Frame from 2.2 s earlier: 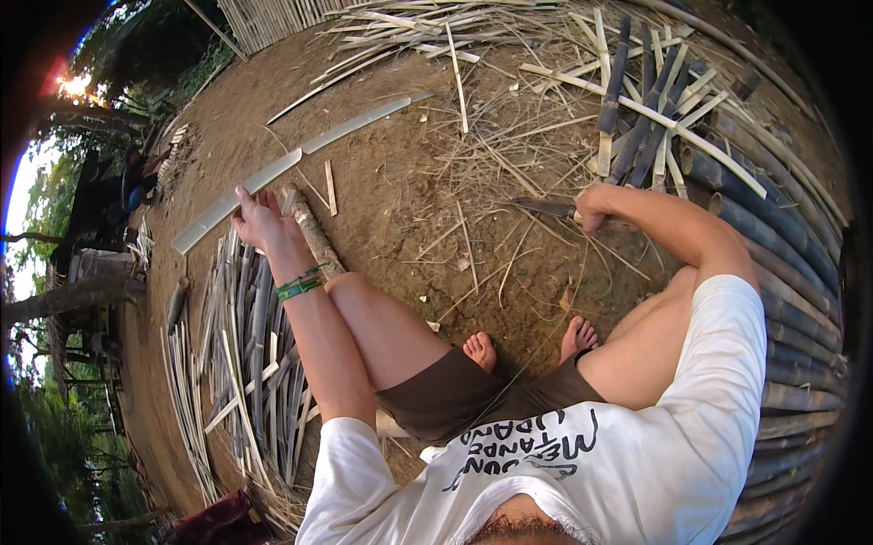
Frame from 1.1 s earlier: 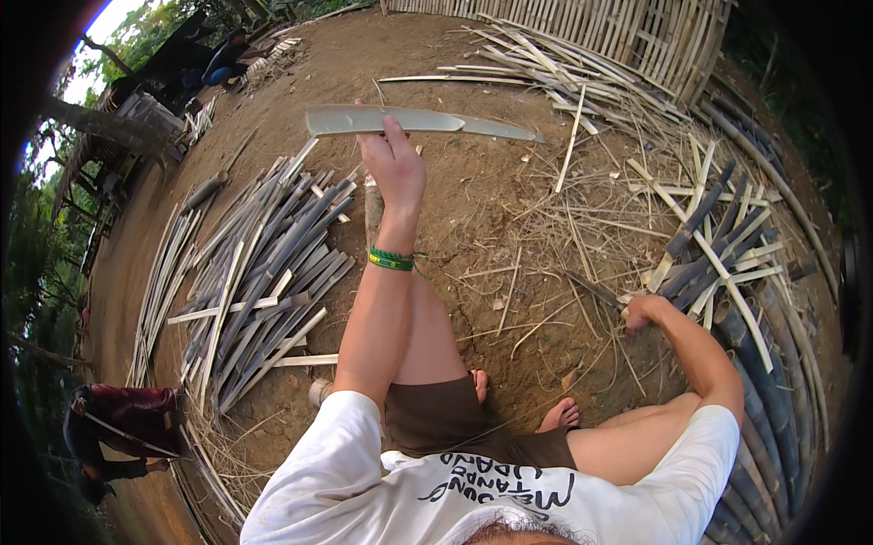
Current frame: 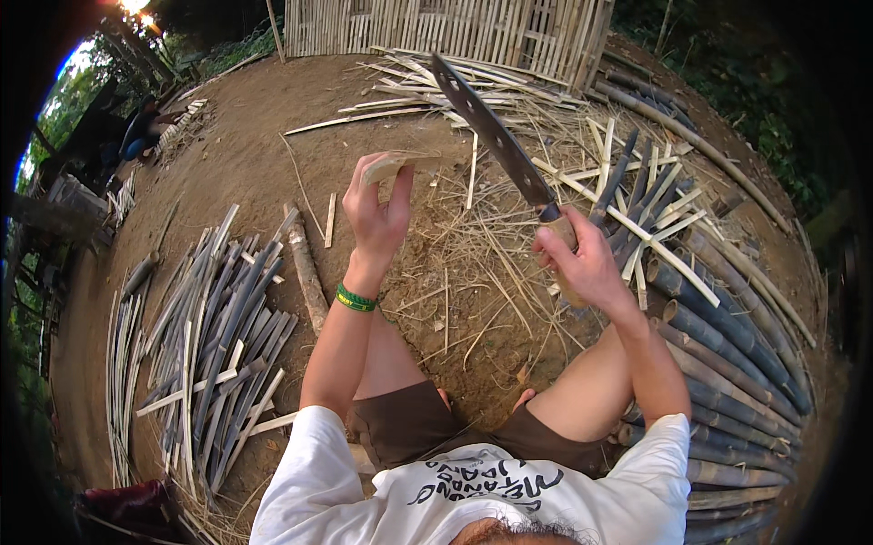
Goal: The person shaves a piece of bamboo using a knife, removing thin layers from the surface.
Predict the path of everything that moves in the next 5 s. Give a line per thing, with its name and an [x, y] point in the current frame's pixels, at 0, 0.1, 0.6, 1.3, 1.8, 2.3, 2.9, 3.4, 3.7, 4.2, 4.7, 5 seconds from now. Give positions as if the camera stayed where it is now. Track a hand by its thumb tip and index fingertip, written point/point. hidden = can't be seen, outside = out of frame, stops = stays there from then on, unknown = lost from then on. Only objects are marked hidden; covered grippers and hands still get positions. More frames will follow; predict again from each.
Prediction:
long split bamboo strip: [402, 159] [409, 158] [448, 132] [464, 126] [566, 96] [566, 96] [474, 155] [476, 142] [463, 134] [442, 157] [455, 165] [456, 164]
large knife with perforated blade and wooden handle: [510, 155] [508, 146] [514, 126] [513, 122] [555, 113] [516, 164] [492, 169] [490, 171] [415, 172] [412, 193] [470, 186] [471, 186]
left hand: [407, 170]/[398, 159] [413, 166]/[407, 155] [450, 142]/[449, 129] [462, 137]/[463, 121] [464, 17]/outside [573, 29]/outside [425, 173]/[425, 156] [391, 152]/[391, 138] [350, 147]/[349, 134] [348, 196]/[349, 189] [375, 232]/[375, 213] [377, 245]/[382, 227]
right hand: [543, 232]/[546, 224] [536, 233]/[540, 222] [539, 237]/[541, 223] [541, 233]/[557, 216] [578, 217]/[594, 208] [545, 230]/[561, 229] [507, 221]/[525, 225] [491, 209]/[498, 225] [465, 230]/[478, 228] [461, 230]/[473, 235] [483, 227]/[498, 231] [482, 236]/[494, 237]

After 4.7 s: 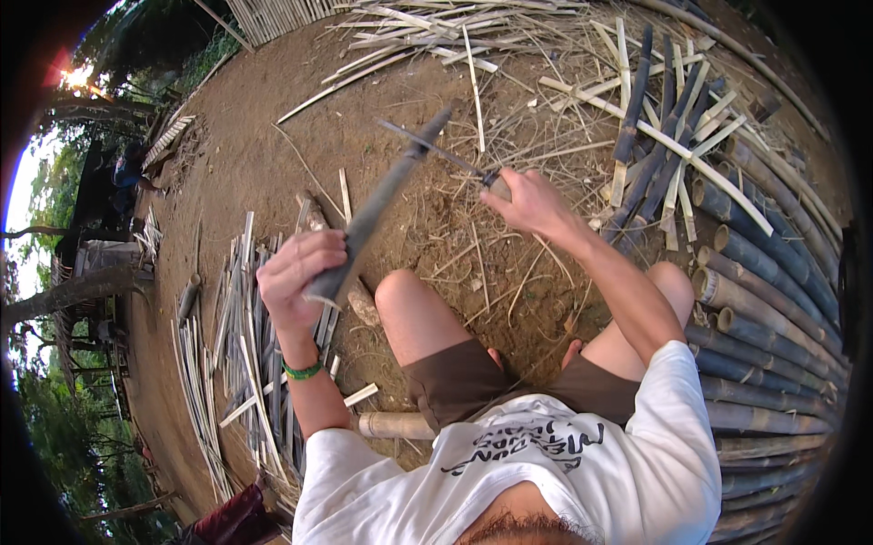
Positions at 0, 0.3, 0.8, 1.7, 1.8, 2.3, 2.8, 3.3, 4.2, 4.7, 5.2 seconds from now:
long split bamboo strip: [398, 172] [402, 166] [381, 173] [306, 222] [324, 202] [318, 206] [305, 206] [280, 221] [292, 208] [297, 208] [305, 187]
large knife with perforated blade and wooden handle: [447, 155] [451, 152] [396, 221] [366, 204] [388, 183] [345, 236] [367, 182] [331, 199] [349, 172] [369, 158] [313, 179]
left hand: [338, 279]/[331, 257] [345, 291]/[344, 270] [338, 301]/[340, 284] [227, 316]/[247, 298] [224, 309]/[246, 296] [226, 308]/[240, 305] [211, 283]/[232, 285] [202, 274]/[223, 277] [189, 257]/[219, 271] [182, 257]/[222, 275] [192, 273]/[228, 195]
right hand: [475, 200]/[495, 198] [478, 208]/[494, 200] [460, 226]/[475, 214] [407, 210]/[410, 234] [417, 198]/[417, 221] [393, 235]/[395, 259] [390, 200]/[392, 224] [375, 207]/[376, 231] [383, 185]/[386, 209] [393, 201]/[402, 204] [360, 253]/[382, 228]

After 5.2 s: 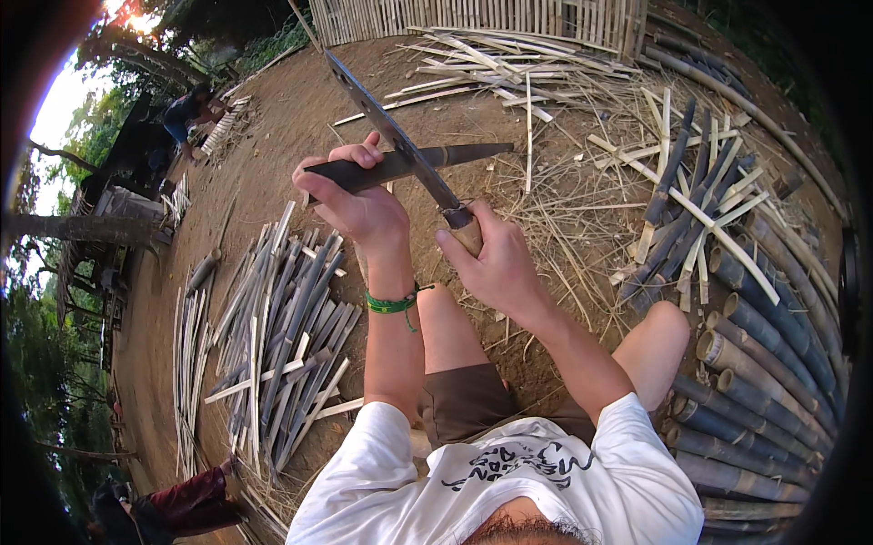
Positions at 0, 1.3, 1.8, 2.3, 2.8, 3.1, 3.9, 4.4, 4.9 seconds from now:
long split bamboo strip: [439, 157] [466, 167] [485, 165] [464, 160] [452, 159] [469, 187] [431, 171] [435, 147] [505, 195]
large knife with perforated blade and wooden handle: [417, 163] [382, 200] [523, 168] [434, 186] [456, 179] [502, 210] [501, 201] [513, 181] [456, 224]
left hand: [285, 203]/[343, 148] [328, 230]/[358, 199] [375, 226]/[383, 191] [306, 210]/[335, 192] [236, 210]/[302, 150] [188, 258]/[268, 195] [155, 192]/[231, 141] [158, 179]/[247, 111] [225, 372]/[291, 190]
right hand: [443, 239]/[464, 224] [468, 258]/[483, 235] [525, 214]/[535, 218] [479, 231]/[489, 229] [493, 236]/[505, 231] [512, 270]/[520, 267] [514, 240]/[516, 237] [520, 240]/[532, 244] [493, 292]/[517, 291]

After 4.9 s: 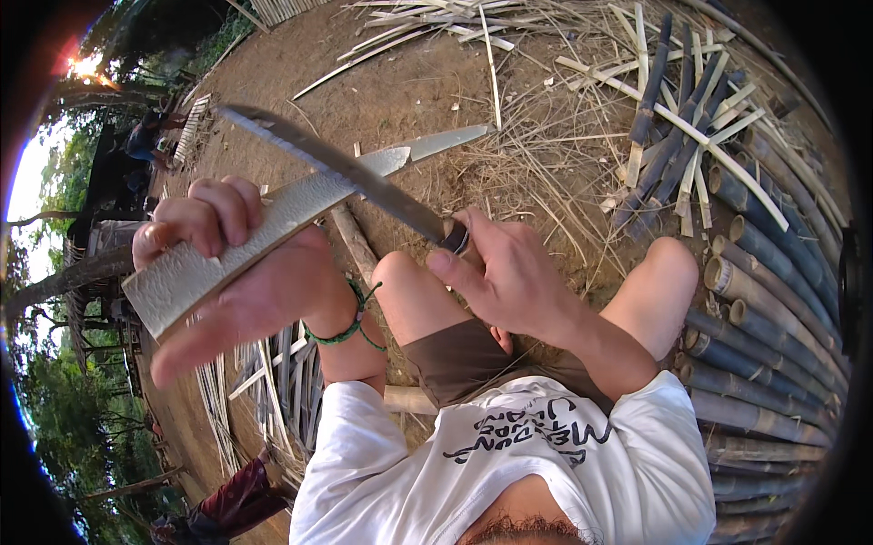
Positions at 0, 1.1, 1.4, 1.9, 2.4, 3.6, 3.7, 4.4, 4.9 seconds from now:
long split bamboo strip: [401, 155] [442, 216] [456, 211] [401, 187] [407, 178] [368, 140] [354, 155] [355, 153] [345, 166]
large knife with perforated blade and wooden handle: [379, 191] [427, 200] [506, 185] [353, 236] [461, 166] [418, 159] [380, 187] [443, 166] [442, 167]
left hand: [173, 405]/[162, 242] [265, 455]/[276, 325] [285, 463]/[286, 329] [205, 421]/[227, 327] [210, 438]/[241, 339] [96, 268]/[169, 224] [75, 330]/[141, 274] [71, 265]/[136, 226] [74, 303]/[130, 267]
right hand: [430, 260]/[467, 248] [472, 251]/[496, 260] [510, 227]/[529, 246] [414, 286]/[454, 273] [478, 195]/[499, 213] [443, 206]/[458, 219] [430, 246]/[451, 237] [468, 204]/[483, 219] [472, 202]/[485, 227]

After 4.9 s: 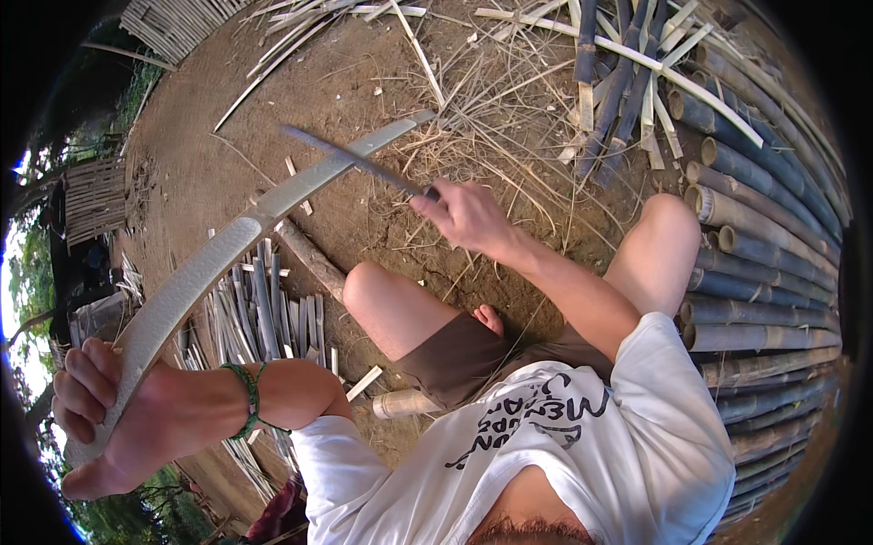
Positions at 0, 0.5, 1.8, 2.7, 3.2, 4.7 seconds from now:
long split bamboo strip: [258, 219] [254, 196] [250, 210] [210, 139] [188, 150] [177, 190]
large knife with perforated blade and wooden handle: [375, 169] [437, 121] [455, 110] [512, 180] [441, 136] [397, 156]
left hand: [75, 483]/[97, 432] [46, 422]/[78, 382] [64, 415]/[92, 389] unknown
right hand: [419, 200]/[441, 219] [451, 146]/[473, 168] [470, 121]/[494, 141] [511, 207]/[517, 208] [462, 161]/[450, 178] [419, 205]/[424, 200]

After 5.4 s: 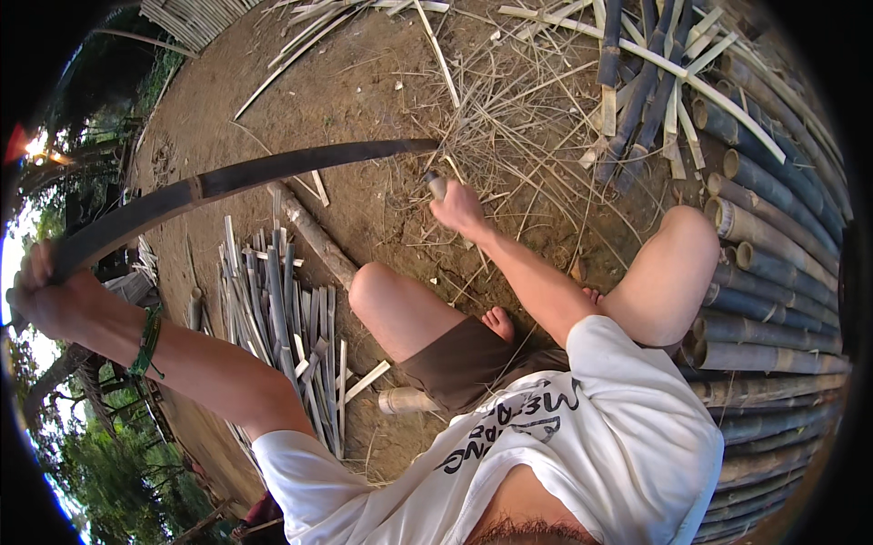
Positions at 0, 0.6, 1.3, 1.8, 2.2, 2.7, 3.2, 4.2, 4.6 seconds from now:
long split bamboo strip: [196, 189] [188, 210] [179, 218] [182, 208] [179, 221] [200, 197] [186, 237] [216, 244] [214, 248]
large knife with perforated blade and wooden handle: [420, 157] [416, 151] [419, 150] [429, 160] [419, 165] [334, 168] [325, 214] [376, 186] [420, 173]
right hand: [440, 203]/[441, 198] [428, 207]/[431, 202] [425, 179]/[418, 181] [439, 201]/[434, 199] [434, 209]/[429, 207] [368, 237]/[378, 222] [381, 273]/[384, 251] [427, 226]/[431, 214] [455, 217]/[462, 210]

